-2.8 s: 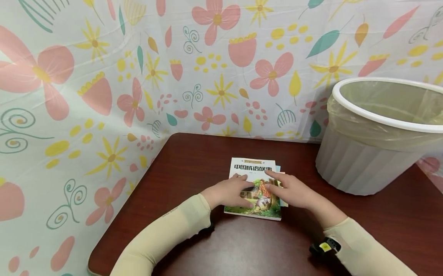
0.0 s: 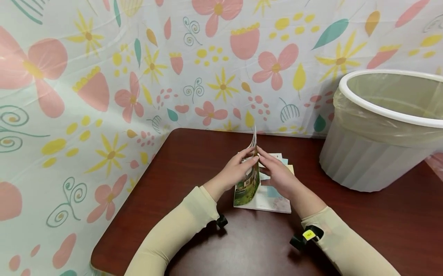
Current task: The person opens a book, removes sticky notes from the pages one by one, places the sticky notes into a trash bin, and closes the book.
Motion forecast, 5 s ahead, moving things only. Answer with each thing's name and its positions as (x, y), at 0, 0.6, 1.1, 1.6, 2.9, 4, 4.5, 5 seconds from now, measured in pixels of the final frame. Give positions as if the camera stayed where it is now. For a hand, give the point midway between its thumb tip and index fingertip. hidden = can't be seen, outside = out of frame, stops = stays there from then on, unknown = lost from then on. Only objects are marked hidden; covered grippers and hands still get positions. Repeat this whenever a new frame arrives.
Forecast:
illustrated storybook: (258, 182) (245, 177) (241, 173) (240, 174) (240, 178) stops
left hand: (264, 151) (237, 135) (213, 127) (205, 131) (217, 145) (244, 155) (251, 154) (264, 146)
right hand: (266, 151) (240, 167) (230, 183) (229, 195) (230, 203) (254, 189) (277, 175) (283, 172)

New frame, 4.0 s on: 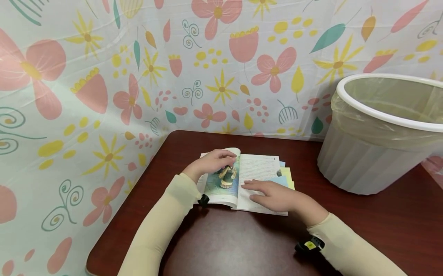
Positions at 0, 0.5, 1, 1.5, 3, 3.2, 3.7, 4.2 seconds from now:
blue sticky note: (280, 182) (280, 182) (280, 182) (278, 189) stops
left hand: (243, 157) (249, 156) (263, 148) (272, 156) (272, 173) stops
right hand: (253, 191) (275, 177) (281, 174) (284, 179) (285, 180) (285, 181) (285, 183) (285, 186)

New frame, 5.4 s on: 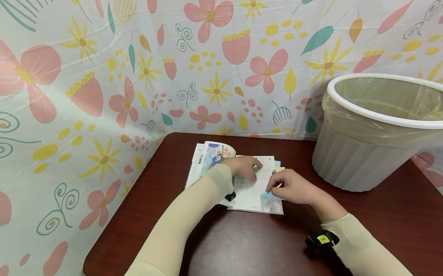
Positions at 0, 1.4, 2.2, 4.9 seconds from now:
blue sticky note: (271, 197) (271, 191) (319, 126) hidden
right hand: (278, 191) (274, 178) (322, 106) (400, 39)

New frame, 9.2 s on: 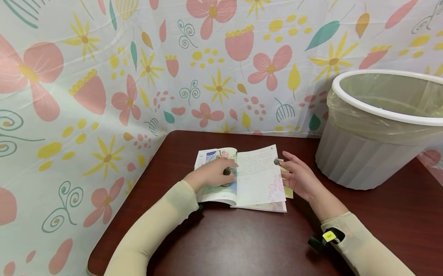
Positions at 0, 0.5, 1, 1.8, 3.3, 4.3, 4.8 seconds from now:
left hand: (245, 172) (235, 173) (230, 173) (222, 174) (217, 169) (237, 179) (241, 180)
right hand: (289, 156) (280, 153) (259, 149) (235, 174) (233, 195) (245, 183) (268, 171)

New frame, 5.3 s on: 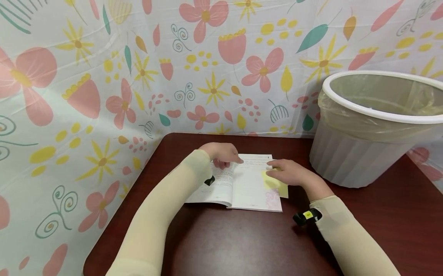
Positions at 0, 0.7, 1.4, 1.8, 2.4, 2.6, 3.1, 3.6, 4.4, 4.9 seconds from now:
left hand: (248, 163) (259, 161) (263, 167) stops
right hand: (274, 168) (280, 170) (282, 170) (281, 170) (281, 172) (280, 173) (279, 174) (278, 176) (276, 179) (276, 175)

